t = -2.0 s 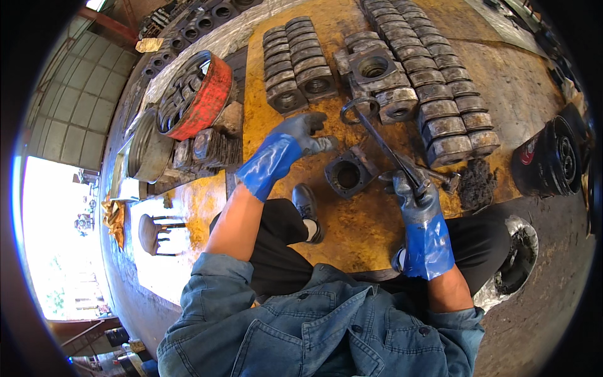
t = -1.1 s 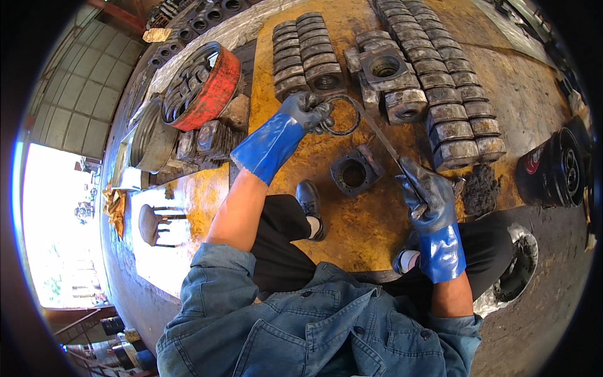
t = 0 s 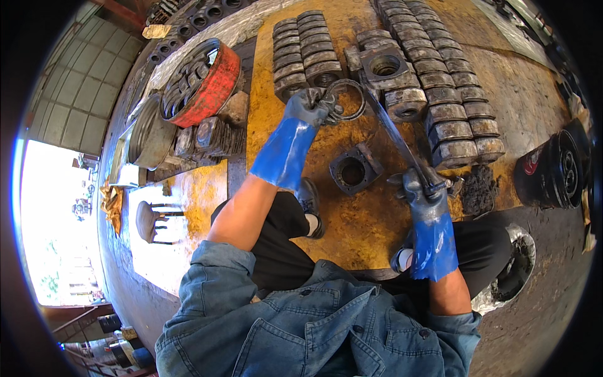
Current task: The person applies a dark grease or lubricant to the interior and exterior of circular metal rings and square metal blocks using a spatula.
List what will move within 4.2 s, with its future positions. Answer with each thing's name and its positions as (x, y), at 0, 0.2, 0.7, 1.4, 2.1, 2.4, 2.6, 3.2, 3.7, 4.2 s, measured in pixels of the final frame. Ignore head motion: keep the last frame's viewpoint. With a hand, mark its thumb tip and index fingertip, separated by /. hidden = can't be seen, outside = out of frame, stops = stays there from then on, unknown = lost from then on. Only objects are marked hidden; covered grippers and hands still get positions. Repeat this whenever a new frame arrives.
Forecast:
flat metal spatula with crossbar handle: (399, 143) (391, 150) (382, 157) (392, 149) (410, 145) (518, 157) (563, 187) (563, 202) (512, 292) (474, 320)
dark metal ring: (345, 100) (339, 95) (339, 95) (339, 85) (366, 98) (494, 88) (554, 137) (569, 165) hidden hidden
left hand: (325, 107)/(324, 96) (328, 108)/(328, 95) (329, 111)/(330, 106) (309, 98)/(320, 92) (359, 123)/(363, 113) (345, 116)/(346, 103) (336, 119)/(337, 108) (332, 133)/(333, 124) (342, 136)/(344, 129) (353, 137)/(351, 128)
right hand: (409, 173)/(405, 164) (397, 174)/(389, 170) (388, 185)/(377, 176) (420, 189)/(396, 172) (431, 167)/(412, 155) (527, 177)/(518, 168) (562, 196)/(560, 181) (565, 212)/(562, 203) (505, 310)/(504, 303) (461, 335)/(471, 326)

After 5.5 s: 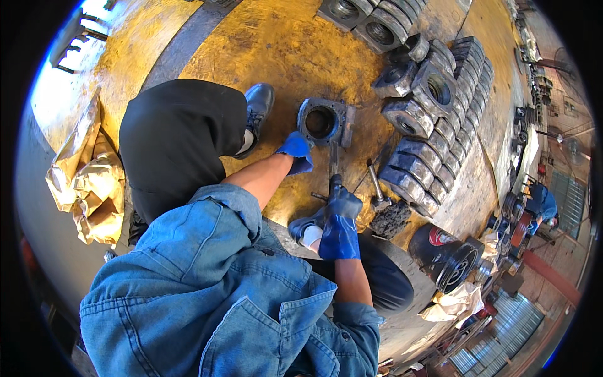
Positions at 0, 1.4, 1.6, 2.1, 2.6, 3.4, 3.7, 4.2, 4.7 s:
flat metal spatula with crossbar handle: (334, 168) (341, 151) (343, 153) (339, 151) (340, 151) (341, 149) (345, 150) (356, 139) (431, 156)
left hand: (311, 145)/(310, 145) (311, 105)/(311, 103) (343, 111)/(344, 109) (343, 119)/(346, 119) (341, 122)/(342, 120) (341, 119)/(346, 122) (342, 116)/(350, 118) (355, 101)/(357, 104) (420, 102)/(439, 95)
right hand: (339, 194)/(340, 181) (338, 180)/(342, 165) (341, 183)/(344, 165) (341, 185)/(345, 164) (339, 181)/(343, 163) (341, 177)/(344, 161) (343, 175)/(347, 159) (355, 164)/(360, 145) (419, 187)/(434, 166)

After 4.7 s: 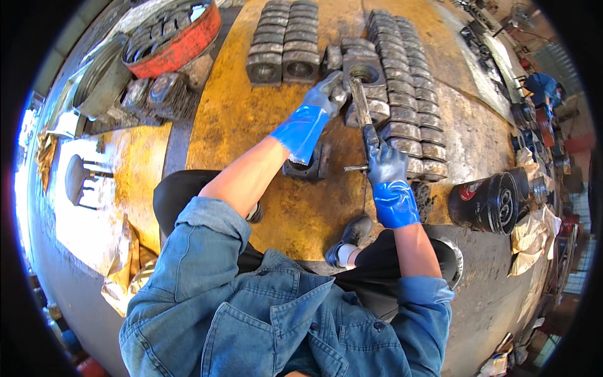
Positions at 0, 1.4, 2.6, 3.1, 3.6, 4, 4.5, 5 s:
flat metal spatula with crossbar handle: (366, 121) (475, 286) hidden (351, 165) (323, 188) (315, 187) (307, 185) (301, 184)
square metal block with round bore: (306, 160) (306, 160) (306, 160) (306, 160) (305, 158) (300, 155) stops
left hand: (335, 92)/(342, 76) (494, 225)/(498, 221) (299, 118)/(302, 114) (269, 163)/(269, 163) (294, 173)/(295, 168) (289, 169)/(287, 167) (286, 170)/(283, 168) (285, 174)/(286, 172)
right hand: (379, 151)/(372, 126) (465, 293)/(477, 285) (431, 342)/(431, 340) (378, 184)/(368, 168) (341, 198)/(332, 191) (336, 198)/(327, 191) (330, 197)/(323, 193) (323, 195)/(311, 188)

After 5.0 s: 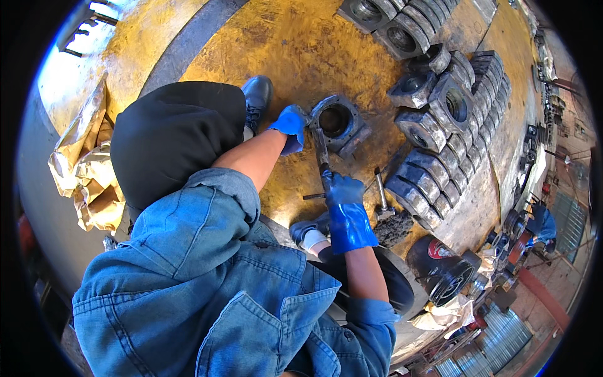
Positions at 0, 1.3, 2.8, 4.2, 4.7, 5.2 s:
flat metal spatula with crossbar handle: (322, 157) (334, 125) (365, 148) (338, 166) (342, 156) (345, 159)
right hand: (336, 185)/(329, 168) (329, 143)/(333, 130) (377, 169)/(372, 159) (337, 196)/(339, 179) (340, 176)/(344, 163) (340, 184)/(344, 171)

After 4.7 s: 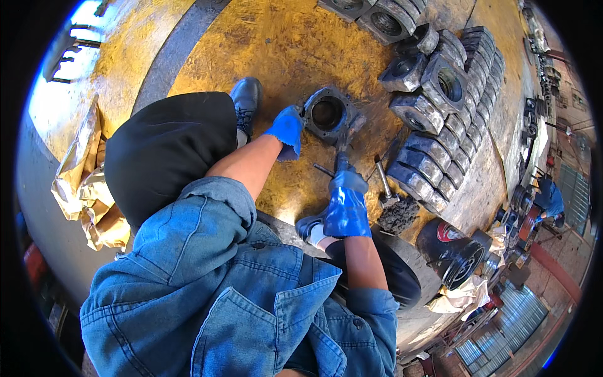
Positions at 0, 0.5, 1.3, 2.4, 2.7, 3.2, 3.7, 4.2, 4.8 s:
flat metal spatula with crossbar handle: (342, 151) (345, 153) (350, 142) (355, 153) (352, 144) (348, 167) (337, 167) (323, 144) (350, 113)
square metal block with round bore: (330, 115) (336, 120) (333, 116) (342, 125) (336, 118) (335, 119) (331, 120) stops
left hand: (304, 120)/(306, 115) (309, 128)/(309, 119) (305, 123)/(306, 117) (305, 150)/(308, 138) (307, 122)/(310, 127) stops
right hand: (341, 171)/(345, 158) (342, 180)/(345, 166) (346, 162)/(351, 150) (352, 157)/(353, 164) (346, 157)/(351, 155) (361, 194)/(357, 181) (352, 191)/(345, 177) (334, 164)/(329, 149) (350, 127)/(352, 123)

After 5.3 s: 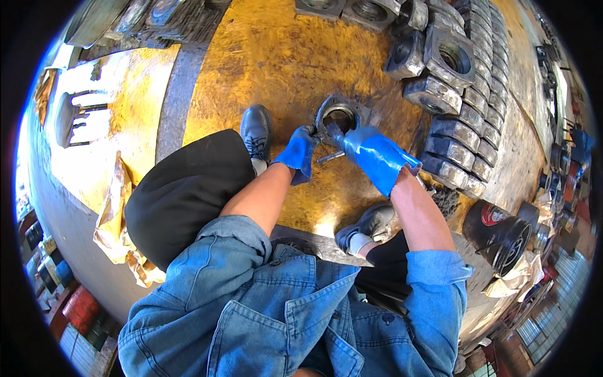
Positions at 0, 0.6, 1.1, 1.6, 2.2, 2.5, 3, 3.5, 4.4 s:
flat metal spatula with crossbar handle: (337, 137) (354, 129) (362, 133) (351, 140) (357, 146) (363, 139) (356, 124) (335, 124) (357, 139)
right hand: (349, 141)/(345, 140) (371, 133)/(357, 119) (355, 144)/(361, 143) (352, 144)/(349, 153) (361, 150)/(354, 151) (365, 143)/(357, 142) (352, 119)/(346, 124) (334, 130)/(334, 127) (357, 146)/(355, 152)

